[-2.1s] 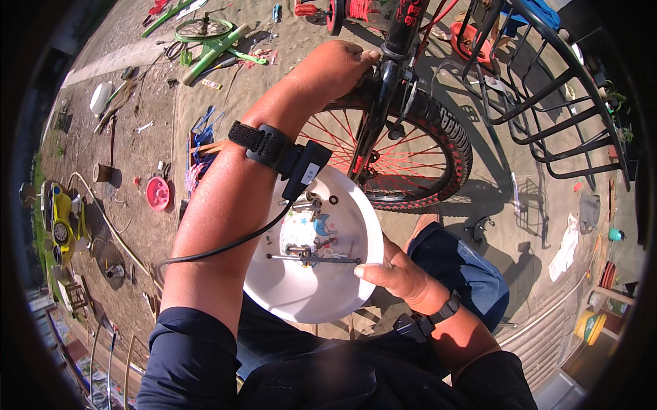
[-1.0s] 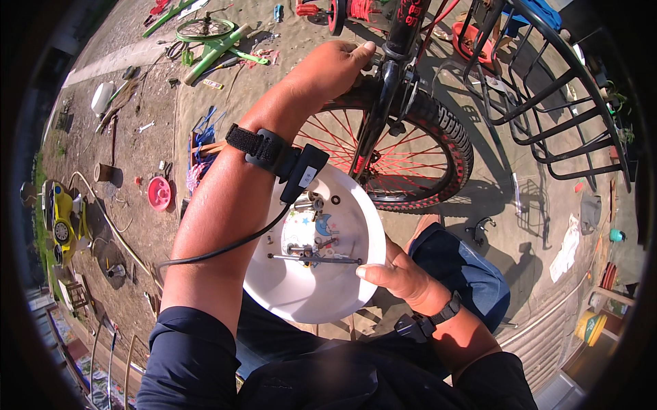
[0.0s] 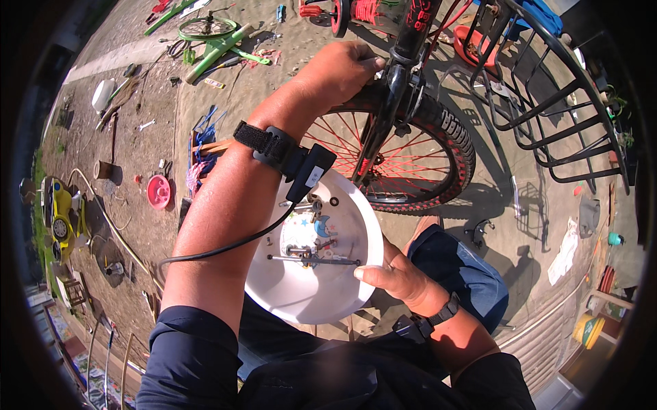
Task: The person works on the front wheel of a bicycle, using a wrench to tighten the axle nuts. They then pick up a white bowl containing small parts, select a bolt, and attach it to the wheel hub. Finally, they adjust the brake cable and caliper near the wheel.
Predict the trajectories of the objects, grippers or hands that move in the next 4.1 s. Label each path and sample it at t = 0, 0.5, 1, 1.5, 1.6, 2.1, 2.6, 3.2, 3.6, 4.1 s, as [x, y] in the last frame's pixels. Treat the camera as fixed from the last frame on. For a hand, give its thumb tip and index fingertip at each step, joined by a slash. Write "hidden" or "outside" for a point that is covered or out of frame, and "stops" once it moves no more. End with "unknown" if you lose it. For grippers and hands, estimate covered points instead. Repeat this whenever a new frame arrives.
white plastic bowl of small parts: [311, 245] [301, 233] [289, 218] [269, 212] [255, 206] [156, 249] [207, 334] [227, 328] [215, 331] [215, 331]
left hand: [380, 64]/[370, 70] [251, 128]/[264, 121] [248, 210]/[258, 202] [205, 216]/[201, 197] [201, 225]/[201, 206] [158, 284]/[160, 279] [221, 348]/[225, 345] [240, 343]/[244, 339] [212, 333]/[210, 333] [216, 261]/[218, 256]
right hand: [364, 273]/[345, 218] [357, 260]/[339, 213] [344, 236]/[328, 208] [334, 228]/[318, 191] [322, 226]/[306, 182] [285, 218]/[291, 177] [308, 215]/[319, 194] [282, 233]/[298, 211] [287, 240]/[304, 218] [294, 233]/[315, 218]

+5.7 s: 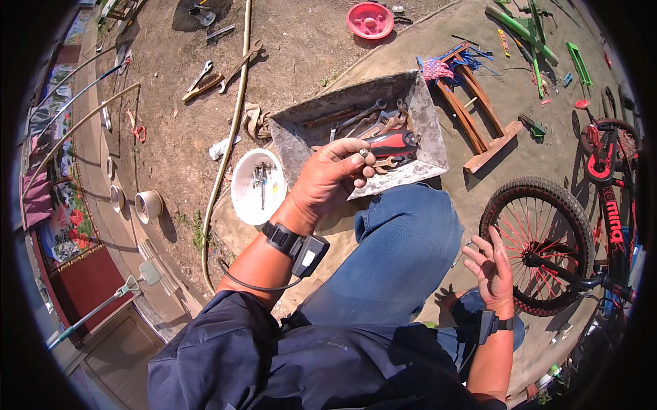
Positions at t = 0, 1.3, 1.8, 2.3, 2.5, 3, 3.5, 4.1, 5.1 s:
black and red bicycle with basket: [570, 275] [570, 275] [570, 275] [570, 275] [570, 275] [570, 275] [570, 275] [570, 275] [564, 246]
small metal bolt: [364, 154] [331, 184] hidden hidden hidden hidden hidden hidden hidden
left hand: [357, 155]/[364, 144] [322, 189]/[327, 174] [258, 205]/[259, 200] [258, 206]/[257, 199] [258, 206]/[257, 200] [257, 207]/[256, 202] [265, 216]/[267, 211] [275, 213]/[278, 209] [560, 256]/[558, 240]
right hand: [499, 248]/[491, 228] [503, 285]/[496, 257] [500, 286]/[494, 260] [501, 281]/[493, 257] stops

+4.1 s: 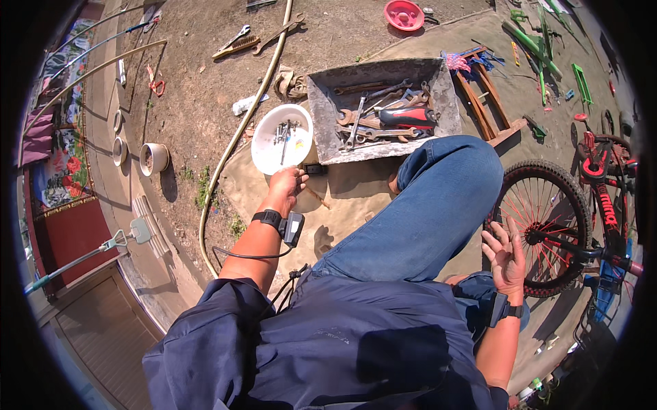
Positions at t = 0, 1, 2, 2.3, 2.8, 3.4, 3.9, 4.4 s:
black and red bicycle with basket: [573, 249] [566, 230] [574, 239] [579, 241] [583, 246] [586, 244] [585, 241] [582, 223]
left hand: [295, 169]/[297, 167] [567, 202]/[564, 192] [532, 210]/[531, 198] [530, 212]/[530, 199] [527, 256]/[533, 228] [527, 258]/[550, 224] [533, 234]/[555, 203] [538, 196]/[560, 177]
right hand: [519, 234]/[508, 216] [552, 273]/[554, 279] [547, 281]/[548, 282] [545, 283]/[545, 281] [543, 270]/[543, 270] [552, 248]/[550, 245] [562, 255]/[563, 249] [574, 247]/[576, 240]

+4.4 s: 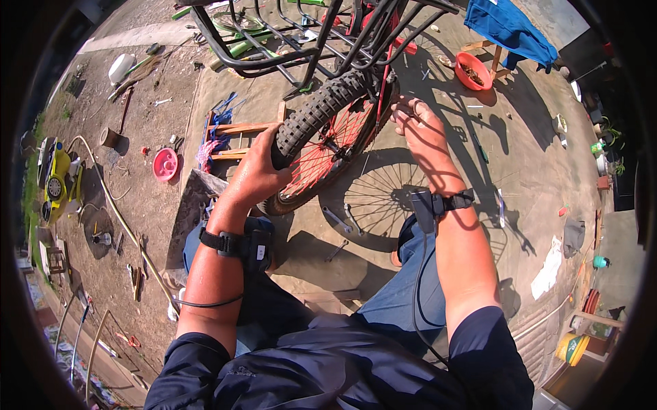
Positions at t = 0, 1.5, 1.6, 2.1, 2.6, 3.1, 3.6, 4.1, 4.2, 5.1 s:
red brake cable: [388, 74] [389, 84] [390, 84] [419, 63] [435, 46] [422, 37] [418, 20] [426, 30] [429, 32] [423, 22]
right hand: [396, 111]/[395, 102] [381, 132]/[372, 126] [382, 136]/[371, 135] [415, 117]/[409, 112] [443, 87]/[433, 75] [427, 73]/[420, 63] [419, 62]/[414, 47] [420, 48]/[415, 33] [423, 43]/[416, 31] [404, 43]/[397, 29]

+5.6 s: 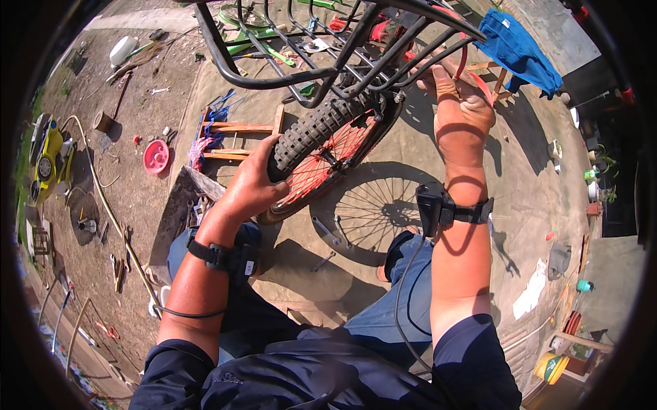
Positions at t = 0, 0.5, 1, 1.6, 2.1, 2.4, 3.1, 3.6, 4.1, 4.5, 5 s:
red brake cable: [463, 57] [458, 59] [441, 65] [446, 71] [448, 66] [443, 64] [447, 61] [448, 53] [449, 50] stops
right hand: [433, 68]/[427, 54] [424, 68]/[419, 51] [407, 83]/[402, 71] [417, 104]/[408, 88] [414, 93]/[405, 85] [405, 93]/[400, 84] [421, 85]/[409, 84] [419, 79]/[407, 83] [414, 80]/[408, 84] [411, 83]/[410, 86] [409, 82]/[413, 88]

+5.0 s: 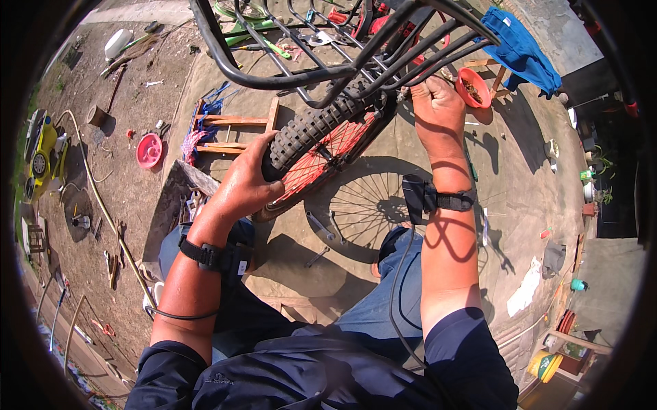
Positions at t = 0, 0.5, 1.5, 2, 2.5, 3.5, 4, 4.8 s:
red brake cable: [447, 45] [448, 45] [451, 52] [450, 58] [451, 58] [450, 59] [448, 62] [383, 51]
left hand: [277, 181]/[276, 133] [281, 183]/[277, 136] [280, 184]/[277, 135] [280, 184]/[277, 135] [280, 183]/[277, 135] [279, 183]/[276, 134] [279, 183]/[276, 133] [274, 155]/[254, 121]
right hand: [410, 77]/[413, 83] [411, 79]/[414, 87] [417, 85]/[413, 83] [421, 87]/[414, 82] [410, 98]/[405, 87] [408, 95]/[401, 88] [413, 97]/[405, 85] [543, 210]/[558, 186]

